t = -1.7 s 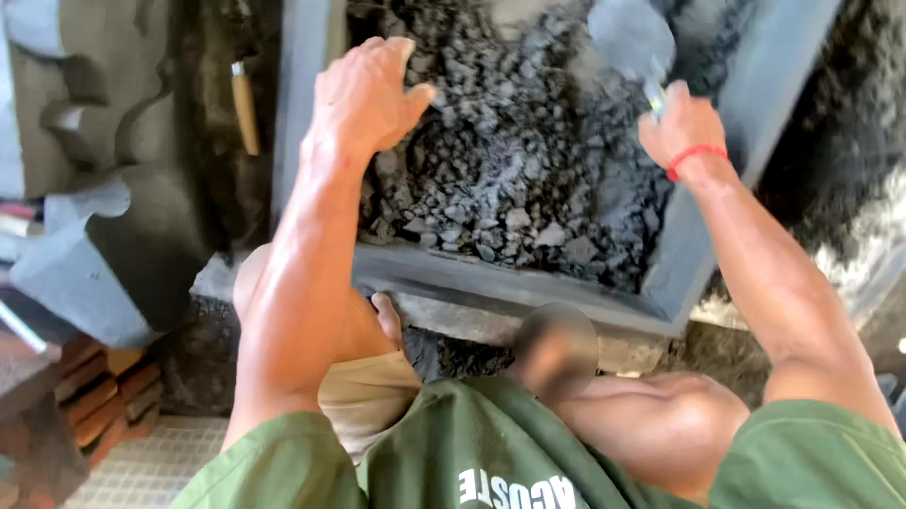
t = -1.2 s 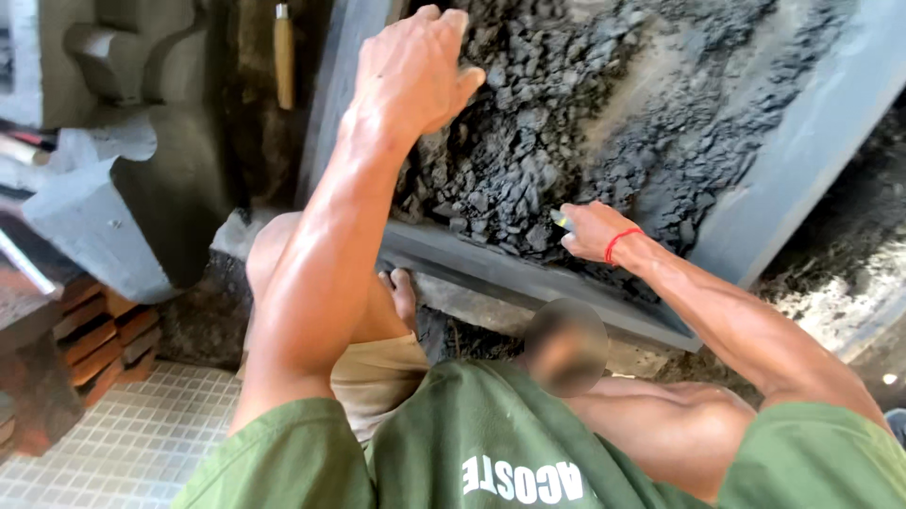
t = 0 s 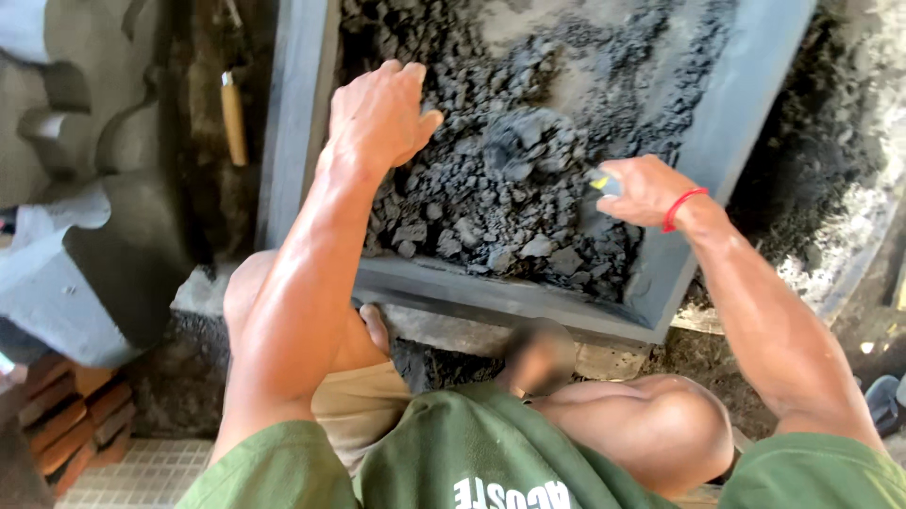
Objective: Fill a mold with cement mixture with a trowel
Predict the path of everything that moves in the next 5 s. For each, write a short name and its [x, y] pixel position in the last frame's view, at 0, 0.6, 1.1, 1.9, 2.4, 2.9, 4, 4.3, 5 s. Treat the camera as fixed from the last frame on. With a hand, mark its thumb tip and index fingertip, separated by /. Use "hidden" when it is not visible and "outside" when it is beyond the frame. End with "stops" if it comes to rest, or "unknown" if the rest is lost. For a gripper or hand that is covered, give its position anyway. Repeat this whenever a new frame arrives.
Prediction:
round-bladed trowel with grey and yellow handle: [558, 158] [883, 186] outside outside [424, 110] outside [496, 108] [468, 177] [473, 170]
left hand: [436, 112]/[414, 78] [456, 114]/[436, 70] [449, 121]/[424, 79] [344, 38]/[329, 3] [312, 19]/outside [341, 50]/[338, 24] [381, 51]/[378, 23] [400, 51]/[397, 33] [404, 50]/[401, 32]
right hand: [601, 201]/[609, 189] [884, 257]/outside [883, 228]/outside [487, 28]/[502, 15] [483, 132]/[474, 125] [613, 1]/outside [523, 162]/[528, 144] [499, 206]/[493, 194] [520, 196]/[525, 192]

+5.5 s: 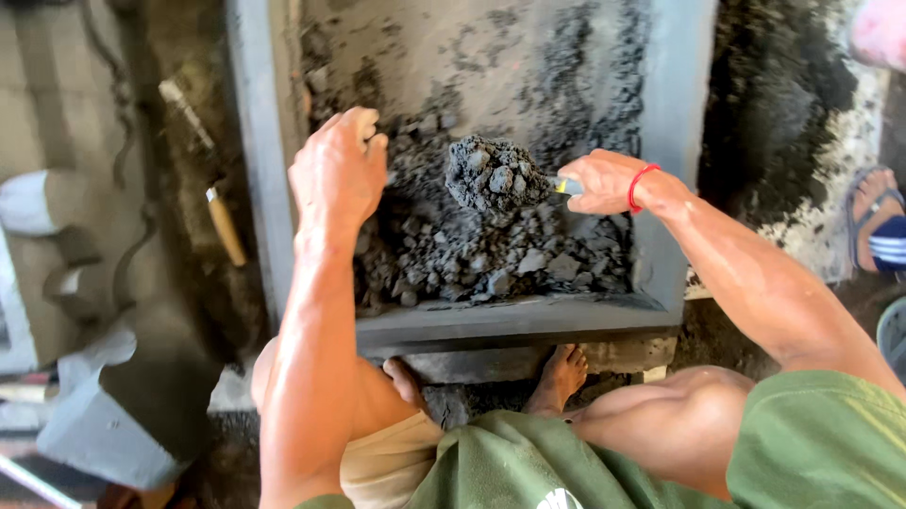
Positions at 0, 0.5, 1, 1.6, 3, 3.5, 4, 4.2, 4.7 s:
round-bladed trowel with grey and yellow handle: [524, 180] [669, 155] outside [857, 59] [473, 263] [485, 213] [629, 155] [738, 149] [895, 184]
left hand: [382, 142]/[376, 122] [403, 142]/[393, 123] [402, 161]/[387, 141] [389, 145]/[377, 128] [358, 145]/[350, 125] [376, 150]/[364, 128] [406, 157]/[399, 134] [412, 157]/[403, 135] [401, 167]/[389, 143]
right hand: [574, 201]/[576, 197] [720, 198]/[718, 186] outside [830, 109]/[840, 107] [504, 267]/[493, 259] [539, 230]/[529, 207] [680, 195]/[680, 180] [785, 204]/[784, 198] [889, 232]/[885, 239]

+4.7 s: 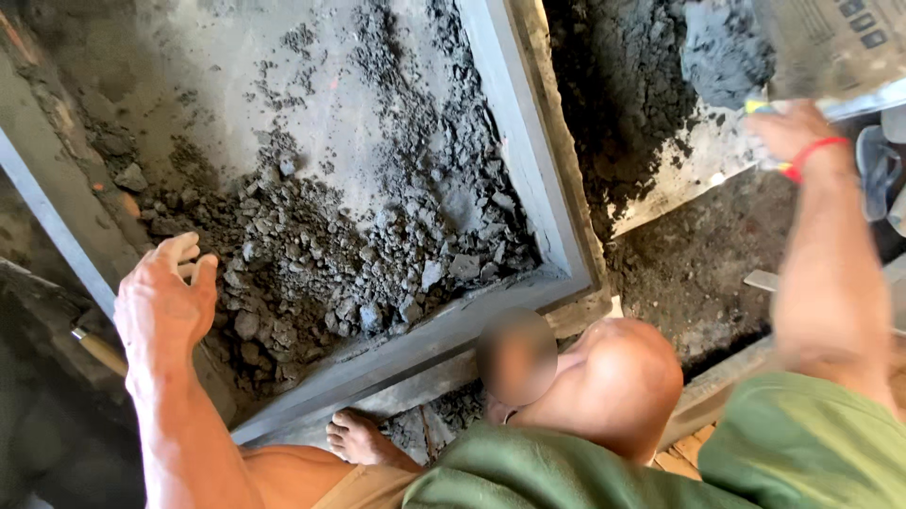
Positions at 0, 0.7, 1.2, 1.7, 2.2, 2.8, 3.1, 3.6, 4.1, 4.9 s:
round-bladed trowel with grey and yellow handle: [736, 73] outside [92, 122] [188, 248] [154, 19] [178, 231] [260, 215] [260, 136] [241, 206] [231, 266]
left hand: [208, 257]/[191, 235] [199, 290]/[197, 286] [290, 351]/[275, 316] [299, 342]/[309, 341] [294, 364]/[300, 353] [302, 326]/[306, 324] [301, 340]/[306, 336] [300, 335]/[304, 330] [326, 337]/[330, 360] [339, 333]/[351, 350]
right hand: [746, 125]/[746, 132] [459, 61]/[460, 43] [121, 134]/[135, 145] [243, 273]/[233, 251] [176, 31]/[201, 50] [222, 254]/[230, 233] [317, 223]/[319, 205] [310, 167]/[329, 150] [303, 227]/[299, 212] [277, 264]/[271, 254]

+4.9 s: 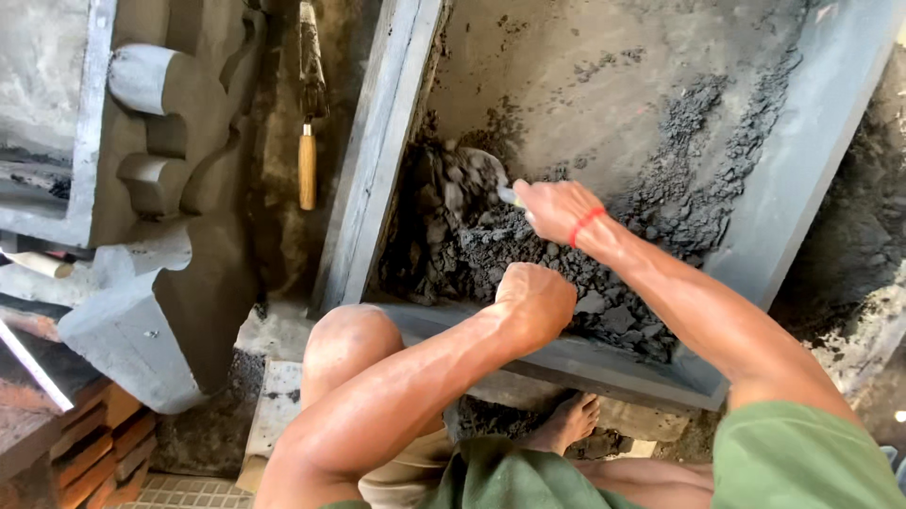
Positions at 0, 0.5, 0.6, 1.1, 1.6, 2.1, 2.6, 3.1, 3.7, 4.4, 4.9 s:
round-bladed trowel with grey and yellow handle: [494, 182] [650, 130] [610, 149] [522, 271] [535, 267] [602, 235] [732, 242] outside outside [637, 218] [536, 301]
left hand: [544, 300]/[540, 321] [514, 210]/[501, 232] [505, 178]/[496, 171] [508, 170]/[512, 168] [497, 163]/[507, 166] [508, 169]/[516, 168] [534, 175]/[530, 161] [532, 173]/[519, 155] [532, 190]/[531, 170] [472, 170]/[494, 161] [468, 177]/[498, 160]
right hand: [536, 211]/[527, 198] [653, 191]/[670, 179] [624, 209]/[636, 196] [549, 294]/[551, 278] [577, 294]/[577, 290] [651, 277]/[663, 272] [782, 298]/[772, 284] outside outside [676, 272]/[678, 264] [569, 325]/[572, 318]

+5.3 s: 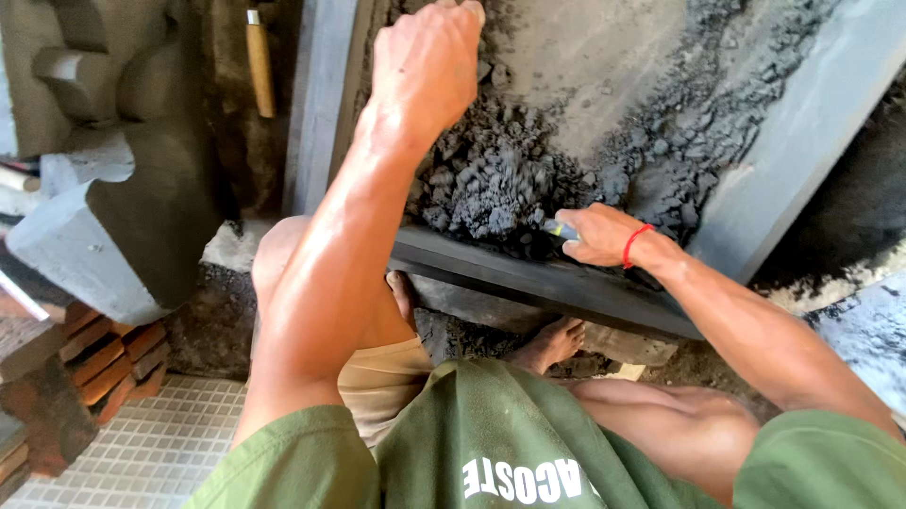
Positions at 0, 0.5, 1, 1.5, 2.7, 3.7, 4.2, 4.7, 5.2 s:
round-bladed trowel with grey and yellow handle: [521, 212] [639, 148] outside outside outside [556, 67] [458, 180] [479, 156] [655, 118]
left hand: [440, 62]/[464, 36] [449, 51]/[479, 31] [484, 49]/[492, 22] [473, 63]/[481, 33] outside outside outside outside outside
right hand: [570, 246]/[578, 238] [687, 207]/[691, 183] outside outside [540, 43]/outside [581, 140]/[594, 123] [486, 204]/[493, 195] [530, 190]/[545, 184] [700, 184]/[705, 172]

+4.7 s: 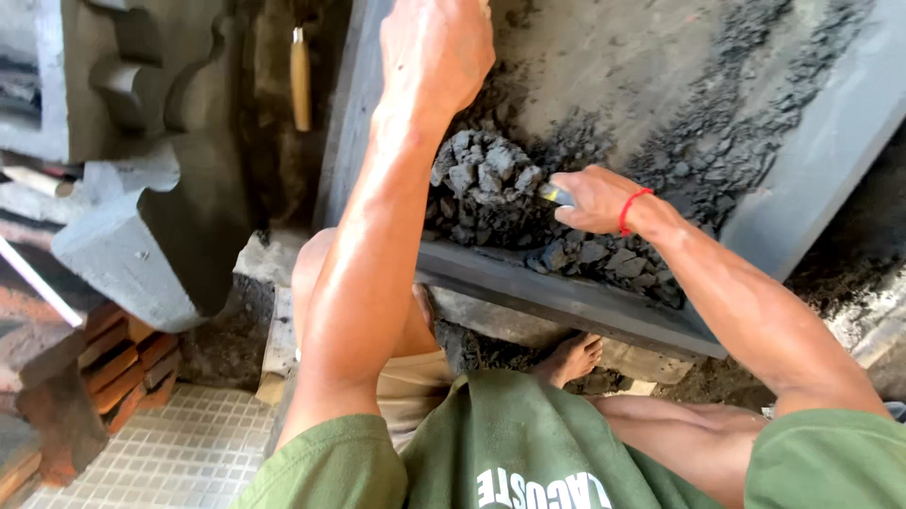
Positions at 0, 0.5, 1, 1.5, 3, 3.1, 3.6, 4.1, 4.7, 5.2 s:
round-bladed trowel with grey and yellow handle: [510, 178] [684, 148] [830, 194] [807, 218] [832, 32] [809, 40] [635, 109] [581, 143] [586, 11] [476, 161]
left hand: [460, 20]/[473, 14] [502, 22]/outside [530, 42]/[544, 19] [539, 49]/[553, 28] [480, 48]/[491, 11] [464, 41]/[475, 4] [465, 45]/[477, 6] [463, 39]/[473, 4] [432, 15]/outside [453, 15]/outside
right hand: [558, 212]/[574, 207] [728, 212]/[731, 200] [854, 273]/[851, 262] [836, 291]/[831, 293] [795, 68]/[831, 45] [788, 71]/[823, 50] [686, 173]/[664, 165] [617, 178]/[598, 150] [606, 48]/[602, 12] [512, 201]/[488, 176]

